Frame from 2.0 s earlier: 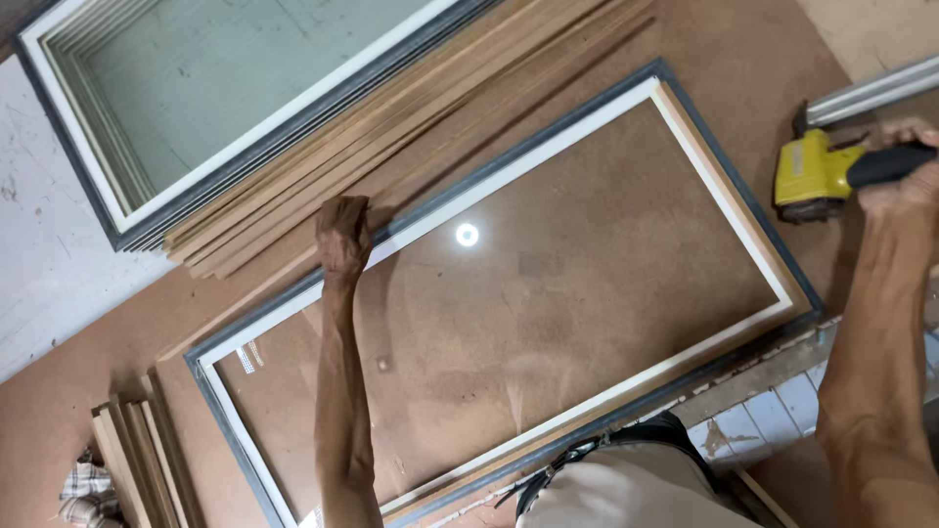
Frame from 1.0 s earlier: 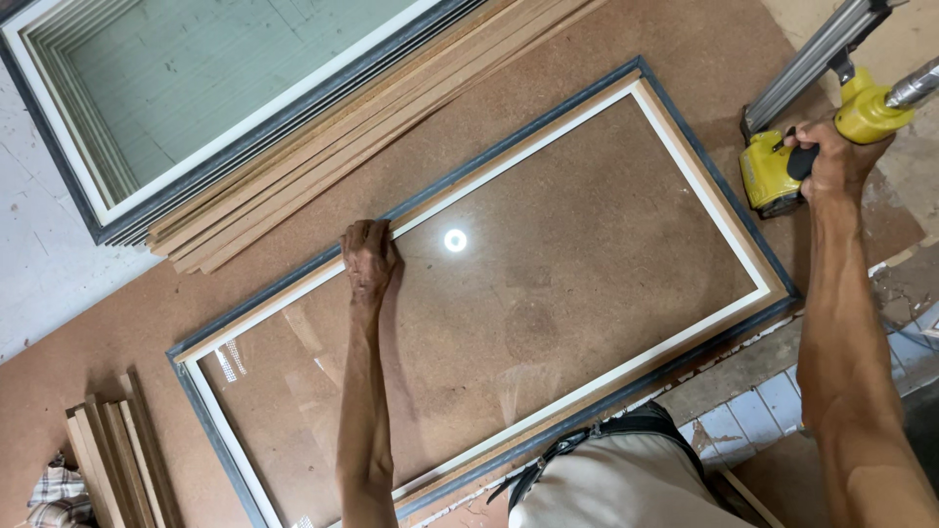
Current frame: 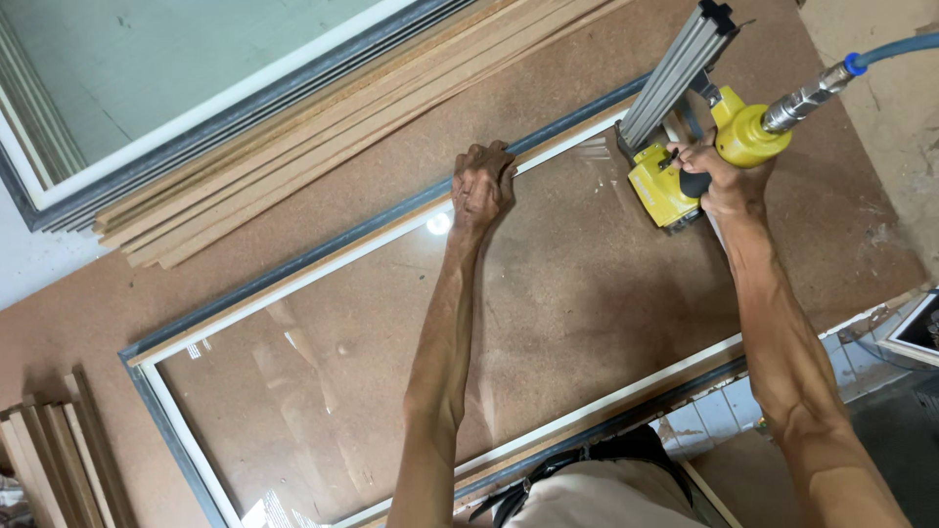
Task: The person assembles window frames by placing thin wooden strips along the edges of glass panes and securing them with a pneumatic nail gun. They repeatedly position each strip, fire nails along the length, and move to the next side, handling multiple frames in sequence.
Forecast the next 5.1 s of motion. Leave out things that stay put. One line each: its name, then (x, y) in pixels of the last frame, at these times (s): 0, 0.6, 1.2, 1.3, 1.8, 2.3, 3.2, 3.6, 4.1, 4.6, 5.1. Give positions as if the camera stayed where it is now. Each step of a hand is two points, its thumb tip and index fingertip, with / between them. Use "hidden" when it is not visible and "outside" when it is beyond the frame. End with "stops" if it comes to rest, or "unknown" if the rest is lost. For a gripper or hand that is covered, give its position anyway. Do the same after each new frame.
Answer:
yellow pneumatic nail gun: (695, 154) (685, 157) (616, 202) (592, 208) (565, 211) (541, 232) (433, 281) (406, 301) (281, 349) (278, 355) (339, 343)
long thin wooden strip: (399, 229) (398, 235) (406, 221) (405, 223) (410, 224) (408, 219) (416, 221) (436, 204) (361, 250) (364, 246) (345, 249)
left hand: (511, 168)/(511, 158) (517, 168)/(517, 159) (510, 170)/(512, 158) (488, 181)/(488, 170) (462, 192)/(461, 182) (450, 192)/(449, 183) (351, 253)/(353, 244) (349, 243)/(353, 238) (219, 317)/(224, 304) (239, 314)/(241, 300) (215, 341)/(200, 323)
right hand: (694, 150)/(703, 143) (685, 153)/(697, 149) (615, 202)/(623, 193) (590, 209)/(599, 195) (568, 212)/(574, 197) (541, 233)/(548, 214) (434, 280)/(440, 262) (406, 301)/(411, 279) (279, 348)/(281, 332) (279, 355)/(276, 346) (339, 343)/(341, 321)

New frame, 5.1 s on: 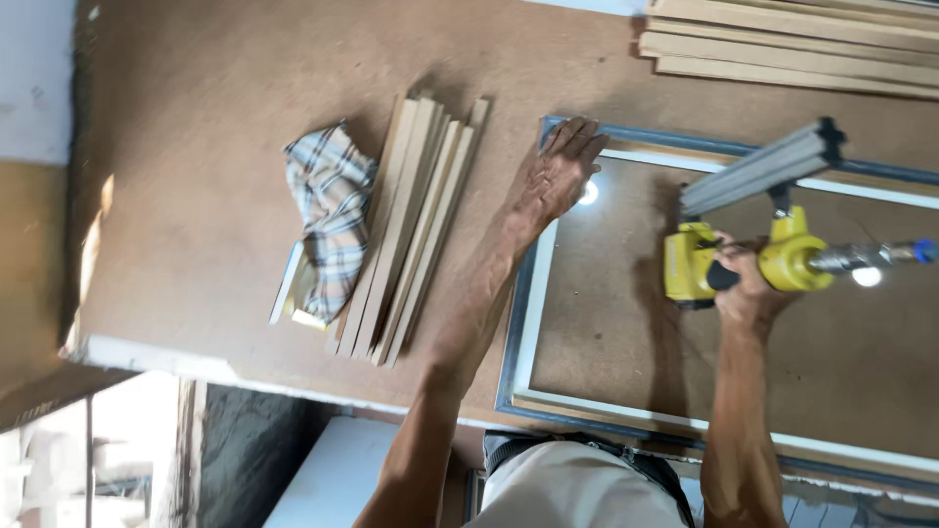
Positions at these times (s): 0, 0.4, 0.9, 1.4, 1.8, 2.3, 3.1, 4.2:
yellow pneumatic nail gun: (734, 249) (758, 255) (764, 273) (763, 271) (754, 264) (727, 224) (647, 171) (626, 249)
short thin wooden strip: hidden hidden (395, 217) (467, 241) (514, 237) (519, 238) (531, 248) (537, 244)
left hand: (588, 164)/(595, 138) (417, 242)/(419, 227) (399, 229)/(406, 230) (465, 246)/(467, 235) (512, 252)/(508, 228) (521, 245)/(514, 230) (533, 254)/(528, 244) (534, 249)/(527, 240)
right hand: (736, 250)/(765, 233) (762, 250)/(788, 233) (729, 237)/(745, 224) (721, 236)/(736, 228) (730, 239)/(741, 228) (720, 216)/(730, 221) (653, 162)/(659, 164) (640, 238)/(648, 243)

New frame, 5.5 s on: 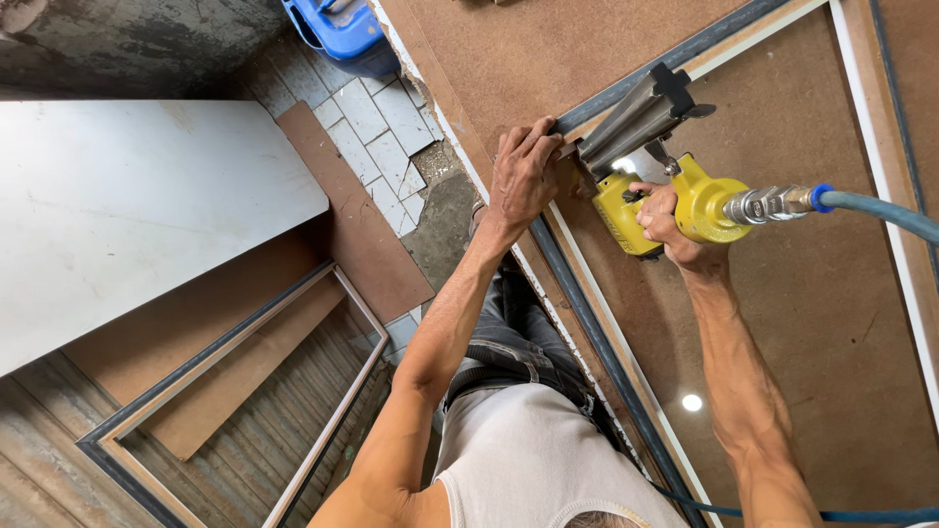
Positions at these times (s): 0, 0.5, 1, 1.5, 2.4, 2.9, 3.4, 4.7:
yellow pneumatic nail gun: (660, 191) (690, 255) outside outside outside stops
gray-edged glass window frame: (792, 323) (792, 323) (792, 323) (772, 372) (702, 350) (735, 433) outside (273, 373)
long thin wooden strip: (898, 191) (898, 191) (898, 191) (819, 244) (814, 216) (918, 279) outside hidden
short thin wooden strip: (653, 84) (676, 69) (651, 36) (723, 103) (625, 86) (602, 240) outside hidden
left hand: (553, 155)/(557, 136) (545, 148)/(551, 134) (573, 119)/(566, 92) (868, 273)/(936, 247) (846, 281)/(866, 232) outside outside (336, 504)/(331, 469)
right hand: (650, 218)/(656, 229) (671, 275)/(687, 270) outside outside (605, 434)/(606, 431) (588, 526)/(599, 492) outside (193, 320)/(203, 319)

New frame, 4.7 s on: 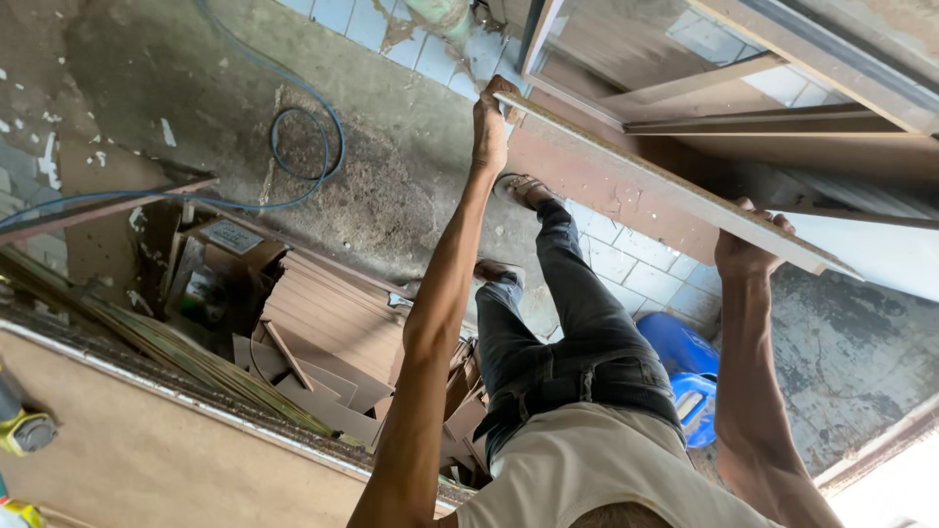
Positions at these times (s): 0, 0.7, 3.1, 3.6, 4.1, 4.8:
gray-edged glass window frame: (660, 191) (730, 120) hidden hidden hidden hidden
gray-edged glass window frame: hidden hidden outside outside outside (297, 472)
left hand: (481, 68)/(517, 88) (575, 22)/outside outside outside outside (445, 478)/(447, 466)
right hand: (793, 202)/(777, 212) (826, 175)/(794, 172) unknown

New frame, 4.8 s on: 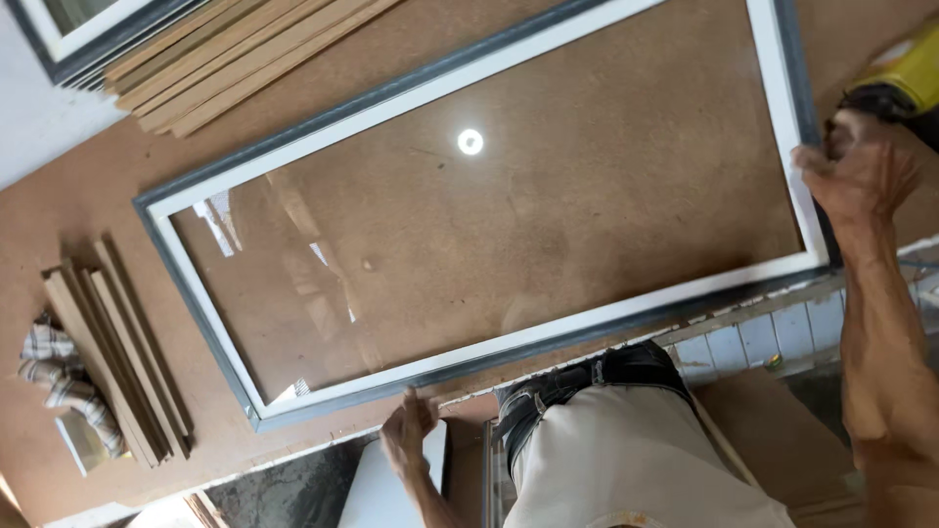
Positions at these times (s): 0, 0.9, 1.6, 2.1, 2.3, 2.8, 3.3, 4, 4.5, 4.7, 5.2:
yellow pneumatic nail gun: (898, 88) (898, 88) (898, 88) (898, 88) (898, 88) (886, 90) (914, 92) outside outside outside (821, 7)
gray-edged glass window frame: (491, 198) (503, 230) (500, 200) (476, 196) (482, 190) (461, 214) stops
long thin wooden strip: hidden hidden hidden hidden hidden outside (395, 39) (437, 93) (448, 83) (443, 85) (441, 92)
left hand: (391, 369)/(398, 368) (421, 66)/(405, 55) (458, 74)/(443, 61) (467, 66)/(456, 53) (467, 60)/(456, 47) outside (417, 8)/(415, 1) (409, 103)/(406, 92) (444, 71)/(445, 66) (542, 22)/(545, 18) (577, 21)/(573, 6)
right hand: (803, 141)/(828, 130) (615, 303)/(643, 291) (673, 124)/(725, 53) (659, 15)/outside outside (900, 118)/(899, 113) outside outside outside outside (834, 9)/outside

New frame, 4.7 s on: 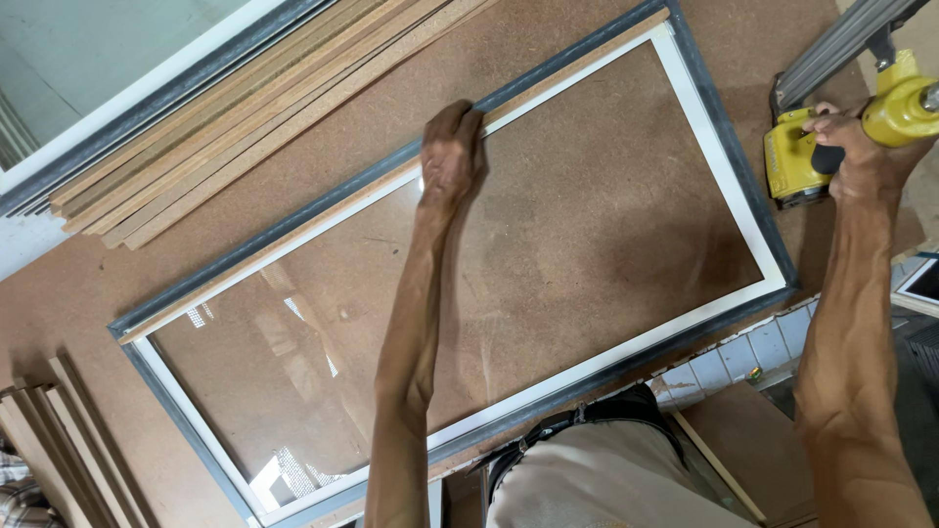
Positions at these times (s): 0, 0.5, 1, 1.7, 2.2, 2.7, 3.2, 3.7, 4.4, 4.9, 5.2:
yellow pneumatic nail gun: (832, 138) (715, 107) (670, 102) (592, 150) (509, 184) (504, 205) (350, 287) (336, 287) (232, 362) (177, 382) (191, 379)
long thin wooden strip: (396, 177) (395, 185) (388, 196) (393, 195) (373, 201) (378, 192) (367, 195) (374, 197) (332, 218) (317, 228) (311, 231)
left hand: (482, 117)/(485, 112) (513, 114)/(508, 102) (521, 110)/(517, 97) (506, 113)/(508, 107) (430, 159)/(434, 152) (426, 153)/(432, 146) (316, 225)/(308, 212) (338, 221)/(333, 206) (221, 283)/(219, 275) (247, 283)/(242, 268) (249, 286)/(244, 272)
right hand: (830, 127)/(848, 120) (733, 99)/(749, 89) (693, 98)/(710, 91) (621, 154)/(632, 150) (554, 177)/(560, 165) (547, 191)/(554, 179) (415, 246)/(420, 230) (416, 262)/(415, 256) (316, 309)/(313, 295) (274, 335)/(272, 338) (284, 340)/(280, 330)

